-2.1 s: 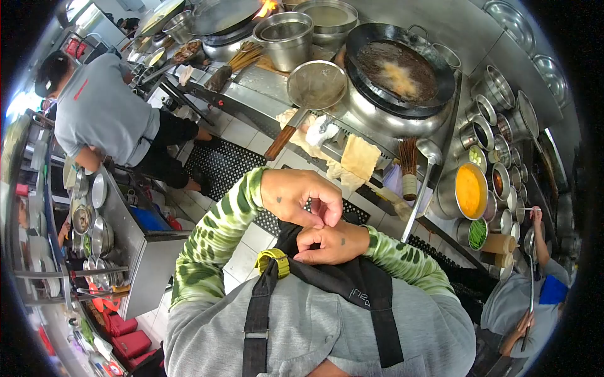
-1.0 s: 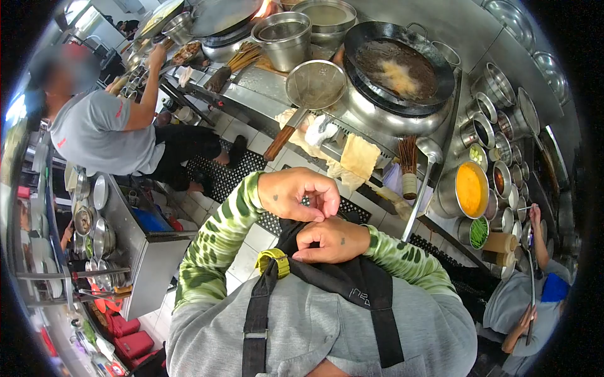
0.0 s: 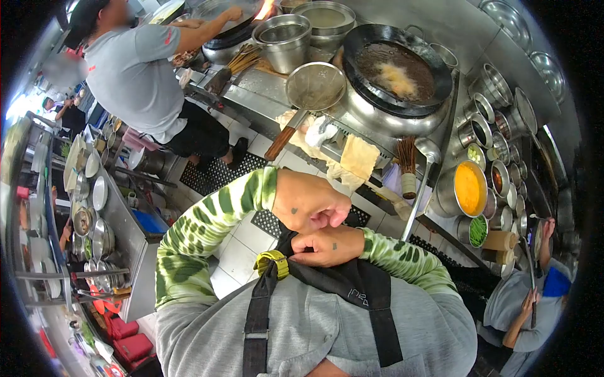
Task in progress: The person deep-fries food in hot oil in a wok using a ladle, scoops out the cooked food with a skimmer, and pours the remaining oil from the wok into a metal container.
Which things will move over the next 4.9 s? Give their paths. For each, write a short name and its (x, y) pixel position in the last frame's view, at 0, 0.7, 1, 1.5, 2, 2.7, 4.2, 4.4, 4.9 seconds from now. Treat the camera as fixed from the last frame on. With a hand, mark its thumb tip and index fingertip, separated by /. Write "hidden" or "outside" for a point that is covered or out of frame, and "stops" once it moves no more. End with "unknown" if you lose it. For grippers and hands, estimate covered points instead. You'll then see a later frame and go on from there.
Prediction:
left hand: (318, 226)/(329, 223) (314, 230)/(325, 227) (308, 238)/(321, 226) (298, 202)/(305, 198) (271, 188)/(269, 183) (264, 199)/(267, 196) (219, 186)/(223, 185) (222, 189)/(225, 188) (224, 190)/(225, 189)
right hand: (295, 262)/(308, 259) (292, 265)/(303, 262) (291, 266)/(301, 262) (282, 229)/(296, 227) (258, 196)/(271, 200) (254, 204)/(264, 211) (221, 195)/(233, 198) (227, 199)/(237, 200) (228, 198)/(236, 200)

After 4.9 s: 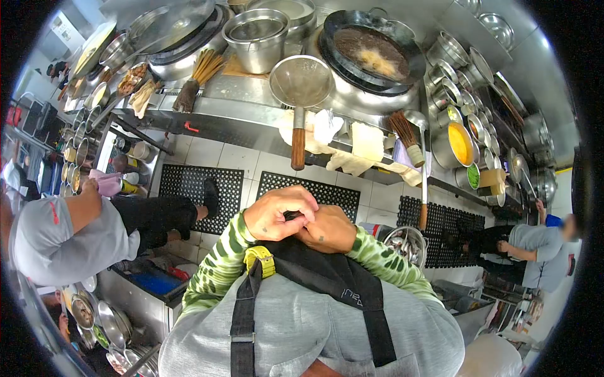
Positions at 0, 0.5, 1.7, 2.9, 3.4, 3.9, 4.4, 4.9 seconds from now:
large mesh skimmer with wooden handle: (301, 86) (301, 86) (301, 86) (313, 68) (356, 22) (384, 43) (423, 51) (404, 40)
left hand: (304, 221)/(310, 220) (301, 221)/(307, 219) (305, 222)/(310, 221) (313, 172)/(307, 155) (342, 82)/(337, 69) (361, 66)/(361, 63) (386, 79)/(381, 65) (346, 75)/(346, 57)
right hand: (298, 228)/(306, 227) (295, 228)/(303, 227) (297, 228)/(306, 225) (384, 173)/(386, 181) (370, 194)/(369, 191) (367, 203)/(369, 208) (375, 199)/(376, 200) (371, 194)/(371, 194)

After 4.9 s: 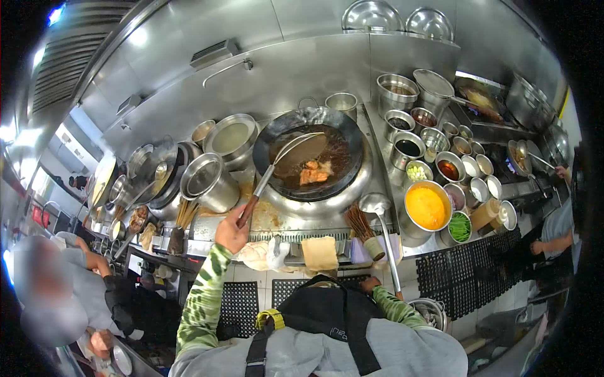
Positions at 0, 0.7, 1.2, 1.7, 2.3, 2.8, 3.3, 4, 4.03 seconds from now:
large mesh skimmer with wooden handle: (296, 151) (304, 175) (295, 173) stops
left hand: (245, 226)/(244, 207) (260, 249)/(254, 231) (239, 291)/(234, 277) (197, 348)/(191, 338) outside outside unknown
right hand: (361, 284)/(363, 284) (360, 290)/(360, 287) (338, 249)/(339, 245) (273, 298)/(276, 297) (222, 323)/(225, 320) (230, 324)/(231, 323) (237, 351)/(235, 346) (261, 321)/(261, 313) (260, 323)/(261, 316)

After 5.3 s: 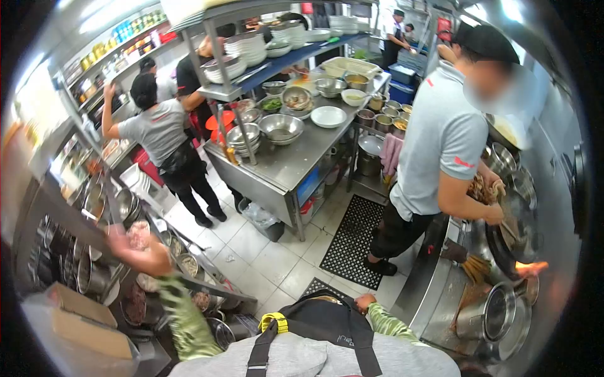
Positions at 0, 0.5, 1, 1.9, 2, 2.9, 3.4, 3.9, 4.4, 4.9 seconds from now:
fine mesh strainer with metal handle: (498, 311) (498, 311) (498, 311) (498, 311) (498, 311) (498, 311) hidden hidden hidden outside
left hand: (135, 230)/(116, 228) (294, 284)/(294, 282) (331, 259)/(333, 261) (358, 319)/(362, 315) (359, 318)/(358, 314) (487, 309)/(480, 322) outside outside outside outside
right hand: (354, 302)/(355, 306) (362, 308)/(360, 314) outside/(321, 376) outside outside outside outside outside outside outside

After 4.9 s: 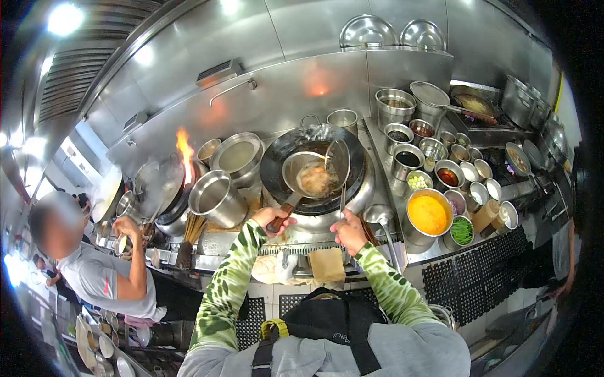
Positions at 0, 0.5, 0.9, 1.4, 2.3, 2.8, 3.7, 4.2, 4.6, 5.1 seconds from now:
large mesh skimmer with wooden handle: (305, 177) (311, 175) (311, 176) (298, 174) (193, 176) (196, 177) (269, 153) (252, 180) (261, 226) (258, 242)
fine mesh strainer with metal handle: (337, 165) (361, 149) (353, 151) (350, 144) (308, 158) (322, 157) (353, 153) (322, 155) (256, 157) (214, 191)
left hand: (285, 214)/(289, 214) (279, 224)/(288, 218) (278, 228)/(286, 221) (261, 230)/(272, 223) (192, 240)/(188, 230) (197, 238)/(192, 228) (256, 226)/(254, 213) (246, 257)/(250, 245) (253, 296)/(259, 285) (253, 290)/(260, 284)
right hand: (341, 228)/(343, 208) (360, 222)/(366, 206) (355, 225)/(361, 207) (351, 222)/(355, 204) (315, 228)/(314, 213) (330, 227)/(328, 211) (354, 224)/(359, 210) (334, 228)/(333, 216) (275, 223)/(274, 212) (208, 219)/(208, 220)

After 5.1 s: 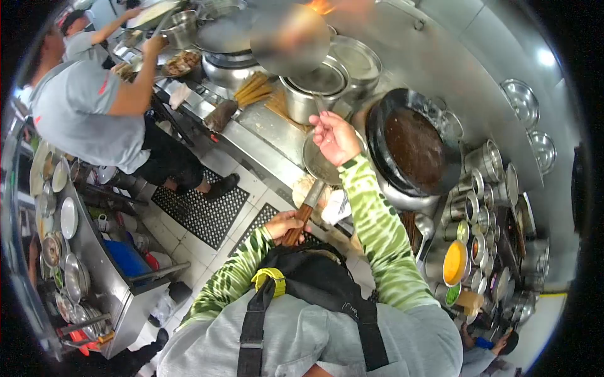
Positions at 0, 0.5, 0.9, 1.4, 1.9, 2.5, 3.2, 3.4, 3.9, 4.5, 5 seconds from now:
large mesh skimmer with wooden handle: (323, 164) (333, 153) stops
black wok: (415, 143) (415, 143) (415, 143) (415, 143) (415, 143) (418, 145) (420, 153) (416, 153) (408, 139) (406, 104) (402, 90)
white cloth: (336, 206) (336, 206) (349, 198) (390, 197) (406, 185) (401, 186) (398, 191) (395, 191) (381, 173) (375, 135) (369, 122)
long steel ladle: (422, 243) (422, 243) (422, 243) (422, 243) (443, 260) (488, 161) (468, 139) (468, 138) (465, 120) (463, 81) (456, 64)
left hand: (302, 222)/(307, 217) (338, 217)/(337, 198) (350, 213)/(347, 196) (402, 185)/(403, 193) (421, 174)/(415, 180) (409, 179)/(408, 183) (404, 185)/(403, 192) (400, 185)/(399, 193) (388, 166)/(389, 172) (381, 127)/(382, 130) (373, 111)/(375, 114)
right hand: (326, 115)/(324, 116) (363, 259)/(365, 263) (387, 272)/(380, 274) (357, 266)/(359, 268) (403, 299)/(414, 297) (473, 209)/(479, 204) (486, 174)/(490, 171) (487, 178)/(492, 176) (487, 164)/(494, 157) (490, 121)/(493, 115) (486, 99)/(491, 91)

